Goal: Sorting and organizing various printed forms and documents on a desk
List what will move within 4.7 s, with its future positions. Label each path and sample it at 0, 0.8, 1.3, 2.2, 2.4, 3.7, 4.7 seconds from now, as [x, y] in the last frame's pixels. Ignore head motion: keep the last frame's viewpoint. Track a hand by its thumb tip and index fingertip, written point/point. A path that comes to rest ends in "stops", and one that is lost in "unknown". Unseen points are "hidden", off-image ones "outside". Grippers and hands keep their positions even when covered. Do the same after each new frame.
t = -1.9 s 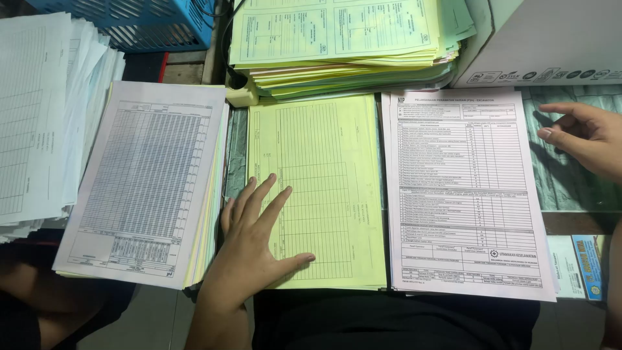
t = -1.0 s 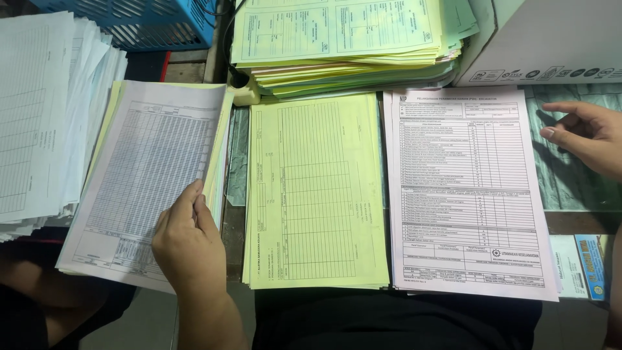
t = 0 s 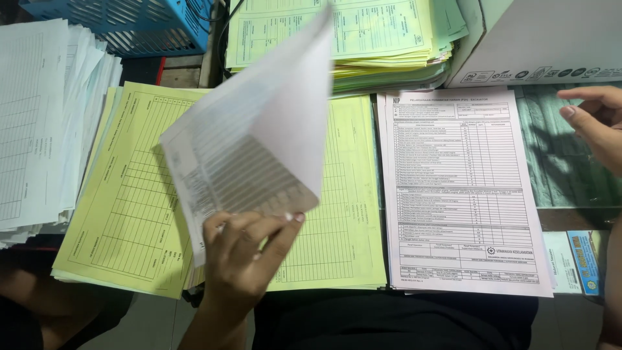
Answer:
pink sheet with dense grid table: [255, 151] [405, 241] [480, 196] [456, 194] stops
yellow table form with black logo: [138, 190] [138, 190] [138, 190] [138, 190] [138, 190] [159, 181] [290, 166]
left hand: [289, 223]/[290, 217] [353, 343]/[367, 328] [282, 221]/[282, 206] [277, 211]/[258, 180] [280, 213]/[265, 182] [211, 198]/[201, 189] [266, 224]/[273, 220]
right hand: [562, 108]/[559, 94] [456, 205]/[438, 138] [519, 185]/[518, 154] [499, 162]/[514, 140] [496, 163]/[507, 136] [514, 163]/[507, 133] [513, 165]/[504, 139]

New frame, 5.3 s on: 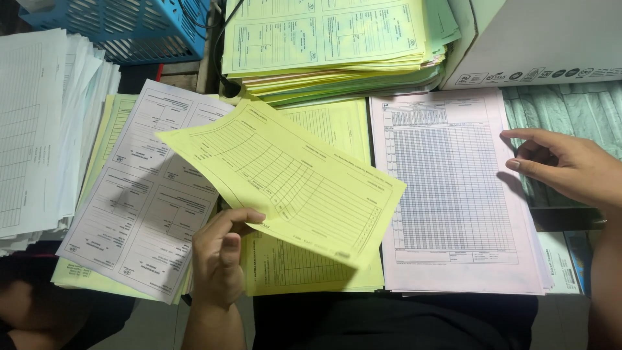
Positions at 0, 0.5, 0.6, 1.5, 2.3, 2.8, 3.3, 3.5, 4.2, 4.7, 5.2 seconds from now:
yellow table form with black logo: [287, 182] [320, 203] [314, 202] [309, 193] [312, 181] stops
pink four-panel form: [149, 191] [149, 191] [149, 191] [149, 191] [157, 190] [201, 144] [331, 170] [352, 185] [454, 188] stops
left hand: [231, 239]/[260, 220] [247, 208]/[261, 205] [255, 209]/[254, 178] [257, 210]/[236, 173] [233, 212]/[208, 185] [261, 215]/[262, 201] [317, 232]/[323, 230] [304, 224]/[316, 225] [274, 248]/[262, 207] [291, 246]/[275, 203] [294, 225]/[278, 191]
right hand: [510, 163]/[501, 137] [512, 164]/[503, 136] [513, 164]/[502, 137] [512, 165]/[503, 137] [511, 167]/[501, 137] [533, 136]/[532, 113] [433, 189]/[417, 123] [448, 182]/[437, 165] [537, 249]/[527, 225] [558, 218]/[526, 214] [543, 157]/[540, 145]

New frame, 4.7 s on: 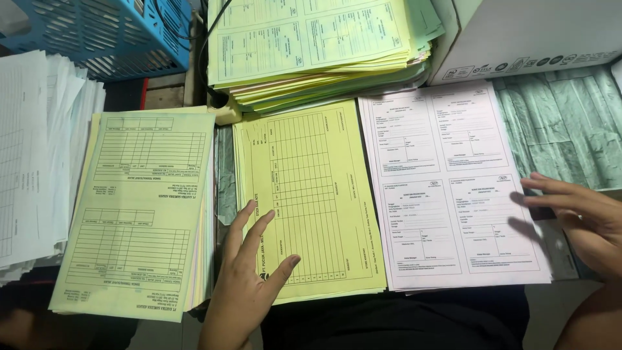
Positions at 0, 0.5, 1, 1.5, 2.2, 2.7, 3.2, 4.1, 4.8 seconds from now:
greenish-yellow two-table form: [140, 212] [140, 212] [140, 212] [140, 212] [140, 212] [140, 212] [140, 212] [138, 209] [149, 203]
left hand: [294, 257]/[274, 214] [294, 235]/[277, 201] [349, 178]/[365, 186] [352, 149]/[366, 151] [340, 237]/[357, 237] [345, 262]/[379, 220] [340, 253]/[367, 232] [221, 204]/[186, 178] [212, 204]/[195, 189]
right hand: [556, 209]/[524, 207] [536, 148]/[532, 136] [538, 106]/[528, 114] [516, 124]/[507, 126] [548, 210]/[538, 206] [551, 221]/[536, 221] [556, 227]/[540, 226] unknown

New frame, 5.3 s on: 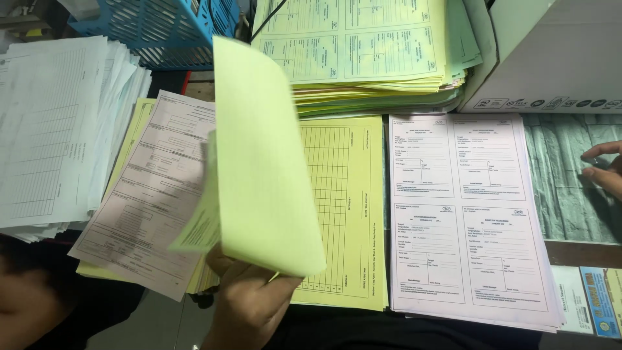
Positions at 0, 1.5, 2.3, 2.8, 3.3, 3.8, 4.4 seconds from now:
greenish-yellow two-table form: [258, 170] [324, 211] [331, 205] stops
pink sectioned form: [155, 192] [155, 192] [155, 192] [155, 192] [155, 192] [184, 177] [452, 238]
left hand: [281, 260]/[309, 267] [271, 222]/[257, 187] [280, 216]/[270, 184] [275, 213]/[267, 191] [250, 200]/[245, 195] [232, 196]/[232, 187] [373, 276]/[372, 283]
right hand: [582, 169]/[586, 157] [576, 179]/[583, 158] [576, 182]/[584, 159] [578, 182]/[584, 158] [578, 178]/[584, 154] [594, 171]/[601, 147] [506, 181]/[450, 167]

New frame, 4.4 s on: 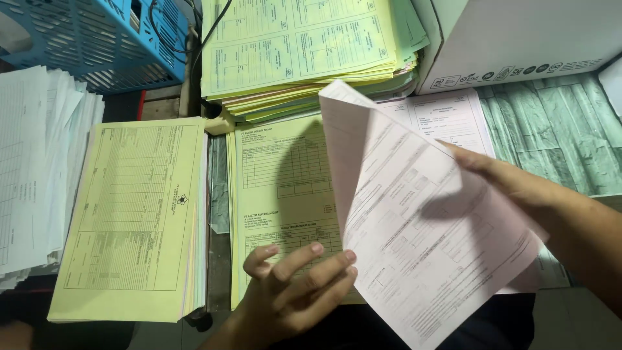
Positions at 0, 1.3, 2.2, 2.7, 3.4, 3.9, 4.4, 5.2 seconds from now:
pink sectioned form: [423, 219] [439, 194] stops
yellow form with flower emblem: [133, 216] [133, 216] [180, 174] [313, 202] [297, 224] [297, 212] stops
left hand: [349, 269]/[350, 277] [263, 240]/[264, 214] [222, 216]/[232, 204] [251, 241]/[263, 235] [231, 236]/[243, 229] [222, 223]/[227, 198] [244, 226]/[235, 200] [245, 225]/[236, 201]
right hand: [462, 155]/[413, 149] [490, 194]/[494, 158] [511, 149]/[509, 127] [508, 147]/[506, 130] [506, 151]/[505, 134] [465, 191]/[448, 163] [385, 186]/[376, 177] [375, 159]/[355, 145]

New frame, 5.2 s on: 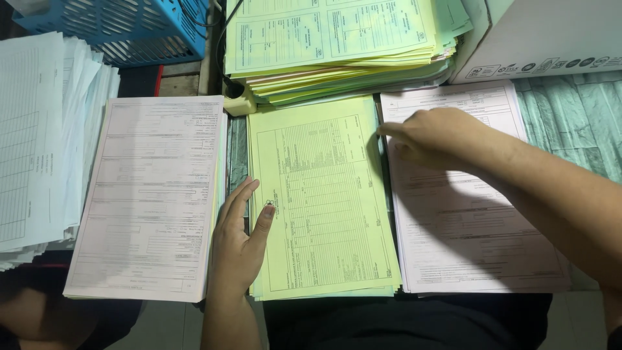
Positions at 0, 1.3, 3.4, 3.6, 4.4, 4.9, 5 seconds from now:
pink sectioned form: [149, 194] [149, 194] [151, 198] [173, 177] [413, 211] [485, 197] [492, 191]
left hand: [269, 207]/[258, 182] [284, 218]/[240, 186] [199, 209]/[194, 198] [204, 217]/[206, 197] [334, 243]/[340, 249] [294, 224]/[293, 202] [292, 222]/[289, 198]
right hand: [402, 146]/[380, 131] [405, 220]/[391, 203] unknown

